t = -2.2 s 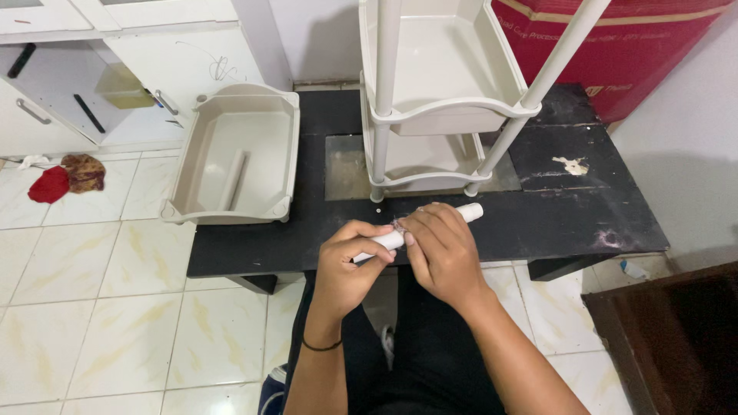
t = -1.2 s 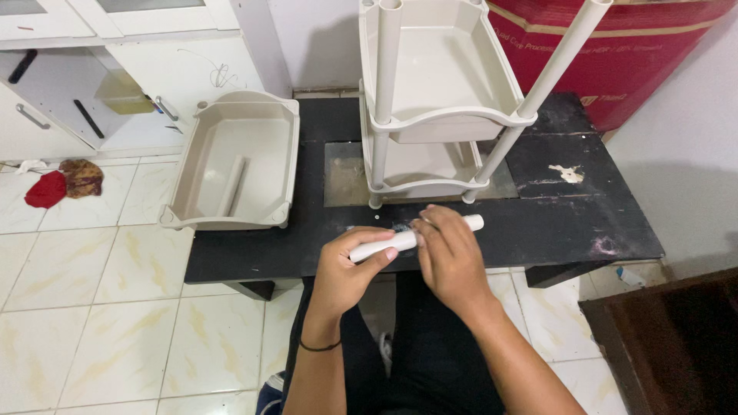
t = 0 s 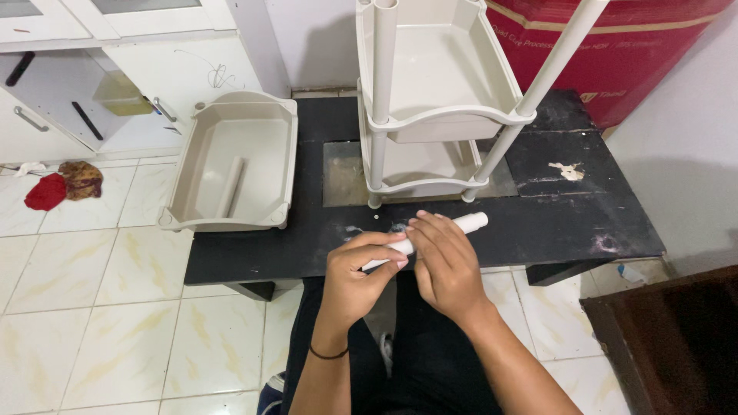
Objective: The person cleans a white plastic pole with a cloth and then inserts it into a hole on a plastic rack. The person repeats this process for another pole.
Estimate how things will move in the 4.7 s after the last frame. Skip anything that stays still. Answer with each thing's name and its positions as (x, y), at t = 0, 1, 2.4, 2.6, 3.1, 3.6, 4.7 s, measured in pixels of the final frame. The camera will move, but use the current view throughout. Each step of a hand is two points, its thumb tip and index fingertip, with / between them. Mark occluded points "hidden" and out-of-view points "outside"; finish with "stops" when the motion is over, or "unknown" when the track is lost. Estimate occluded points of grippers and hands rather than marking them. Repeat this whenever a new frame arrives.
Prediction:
white plastic pole: (420, 242) (405, 240) (400, 235) (395, 235) (379, 236) (372, 221) (390, 232)
small patterned cloth: hidden hidden hidden hidden hidden (414, 246) (403, 286)
left hand: (403, 261)/(404, 251) (381, 257)/(378, 252) (364, 240)/(357, 233) (359, 237)/(350, 229) (348, 229)/(331, 204) (380, 227)/(384, 212) (379, 224)/(401, 223)
right hand: (422, 248)/(411, 229) (415, 257)/(422, 226) (423, 244)/(415, 218) (435, 234)/(430, 212) (406, 254)/(406, 229) (404, 256)/(417, 229) (403, 282)/(400, 265)

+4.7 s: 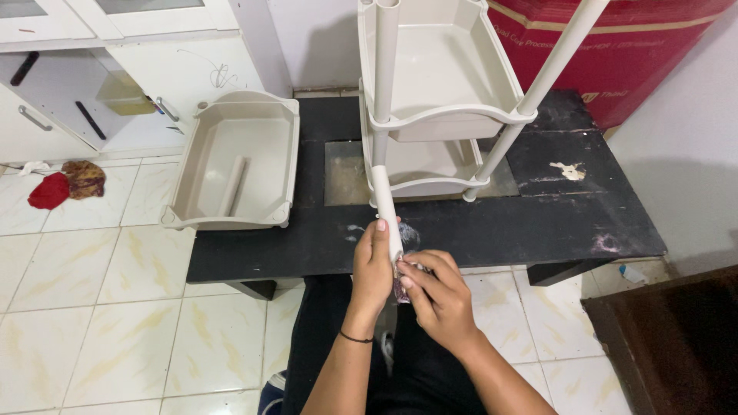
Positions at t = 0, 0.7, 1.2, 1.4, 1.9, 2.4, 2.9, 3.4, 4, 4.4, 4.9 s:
white plastic pole: (390, 231) (390, 232) (394, 235) (392, 234) (374, 218) (351, 189) (335, 122) (348, 113) (362, 93) (311, 73) (327, 85)
small patterned cloth: (402, 282) (406, 288) (408, 272) (407, 264) (406, 248) (405, 235) (414, 236) stops
tiered plastic rack: (436, 104) (436, 104) (436, 104) (436, 104) (436, 104) (436, 104) (433, 98) (452, 101) (443, 86) (433, 94) (445, 105)
left hand: (379, 222)/(401, 222) (376, 221)/(401, 220) (381, 220)/(406, 222) (379, 223)/(405, 223) (365, 210)/(381, 213) (357, 187)/(360, 177) (353, 122)/(347, 123) (366, 114)/(358, 115) (382, 98)/(368, 98) (343, 75)/(304, 73) (364, 100)/(337, 94)
right hand: (403, 279)/(400, 262) (409, 283)/(406, 274) (414, 275)/(410, 264) (415, 271)/(411, 260) (419, 232)/(416, 223) (407, 207)/(409, 198) (366, 160)/(383, 140) (416, 152)/(421, 164) (474, 145)/(472, 146) (488, 146)/(483, 152) (514, 136)/(536, 123)

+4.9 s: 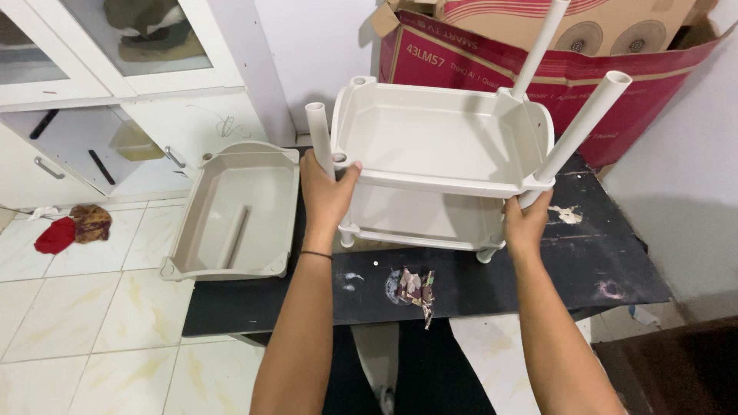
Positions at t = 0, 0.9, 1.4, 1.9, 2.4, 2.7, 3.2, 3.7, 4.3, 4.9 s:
white plastic pole: (323, 152) (312, 160) (338, 153) (351, 164) (348, 170) (338, 169) (334, 165) (335, 165) (338, 168) (353, 175)
tiered plastic rack: (438, 167) (447, 187) stops
left hand: (358, 165)/(332, 160) (333, 161)/(334, 168) (361, 158)/(358, 155) (373, 170)/(371, 166) (374, 150)/(367, 123) (363, 92)/(362, 129) (368, 105)/(363, 137) (365, 110)/(363, 139) (360, 102)/(363, 127) (377, 193)/(364, 176)
right hand: (510, 193)/(532, 180) (432, 214)/(433, 203) (370, 225)/(379, 216) (386, 227)/(380, 210) (364, 231)/(379, 211) (352, 226)/(378, 217) (356, 228)/(383, 218) (354, 226)/(380, 216) (374, 234)/(385, 221) (416, 234)/(423, 212)

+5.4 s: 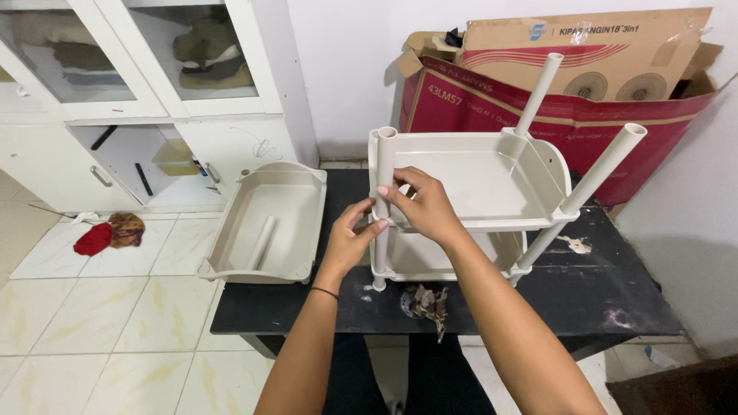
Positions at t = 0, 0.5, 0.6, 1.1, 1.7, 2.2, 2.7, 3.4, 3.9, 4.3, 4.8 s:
tiered plastic rack: (464, 204) (464, 204) (464, 204) (464, 204) (467, 204) (454, 185) (428, 178) (432, 174) (430, 178) (443, 184) (403, 185)
left hand: (385, 222)/(377, 198) (391, 224)/(383, 204) (390, 224)/(382, 203) (387, 223)/(379, 198) (396, 227)/(388, 204) (396, 228)/(387, 215) (420, 228)/(416, 212) (380, 189)/(380, 167) (429, 201)/(432, 190) (432, 213)/(432, 199) (385, 225)/(376, 186)
right hand: (383, 191)/(384, 177) (387, 191)/(389, 177) (388, 189)/(389, 176) (390, 215)/(398, 188) (413, 238)/(421, 229) (419, 227)/(420, 221) (442, 222)/(436, 203) (430, 228)/(453, 205) (488, 212)/(497, 185) (505, 207)/(517, 186) (473, 234)/(499, 211)

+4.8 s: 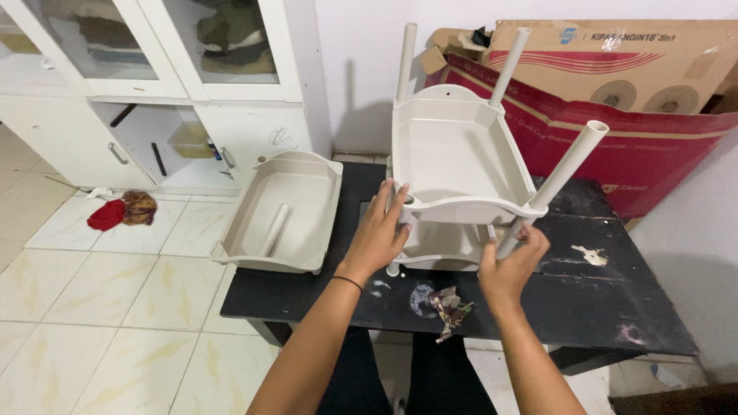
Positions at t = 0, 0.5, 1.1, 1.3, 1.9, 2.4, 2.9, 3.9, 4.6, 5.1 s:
white plastic pole: (274, 231) (274, 231) (274, 231) (392, 253) (389, 232) (397, 247) (448, 269) (705, 308) (643, 268) (655, 270)
small patterned cloth: (450, 309) (450, 309) (450, 309) (450, 309) (450, 309) (450, 309) (461, 317) (659, 274) (698, 245) (635, 246)
tiered plastic rack: (454, 188) (498, 197) stops
left hand: (409, 226)/(403, 186) (349, 243)/(344, 236) (366, 266)/(368, 266) (373, 274)/(374, 272) (391, 250)/(384, 242) (391, 253)/(386, 237) (410, 269)/(414, 255) (449, 295)/(461, 277) (462, 313)/(460, 282) (457, 322)/(461, 296)
right hand: (496, 243)/(527, 222) (393, 271)/(392, 259) (407, 271)/(400, 246) (414, 274)/(399, 251) (416, 276)/(411, 262) (433, 279)/(427, 269) (450, 313)/(436, 289) (492, 271)/(492, 250) (484, 280)/(494, 265) (486, 300)/(483, 276)

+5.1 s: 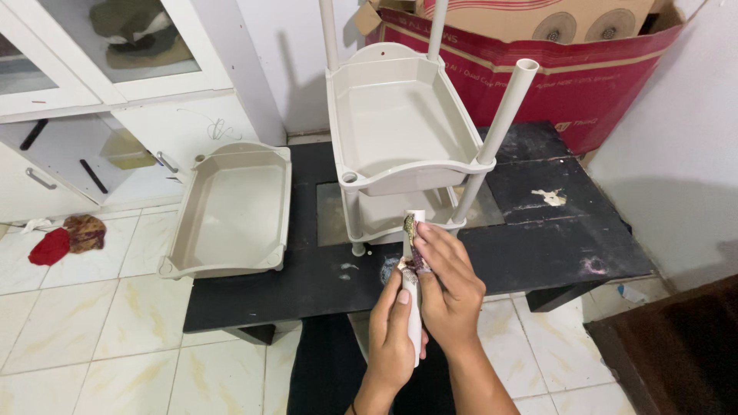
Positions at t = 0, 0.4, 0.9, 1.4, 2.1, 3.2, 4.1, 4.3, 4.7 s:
white plastic pole: (412, 290) (402, 285) (413, 286) (420, 288) (404, 293) (399, 295) (418, 305) (402, 297) (393, 292)
small patterned cloth: (412, 240) (434, 240) (442, 252) (453, 246) (435, 253) (398, 278) (427, 264) (395, 271) (387, 276)
left hand: (402, 290)/(407, 260) (394, 288)/(396, 256) (406, 292)/(405, 257) (408, 297)/(412, 262) (387, 289)/(407, 278) (392, 290)/(392, 254) (403, 296)/(413, 261) (388, 287)/(405, 254) (389, 284)/(397, 254)
right hand: (424, 262)/(416, 239) (447, 247)/(439, 238) (441, 248)/(442, 236) (437, 249)/(441, 237) (416, 238)/(425, 228) (409, 268)/(414, 252) (430, 255)/(435, 239) (410, 270)/(414, 254) (405, 269)/(409, 254)

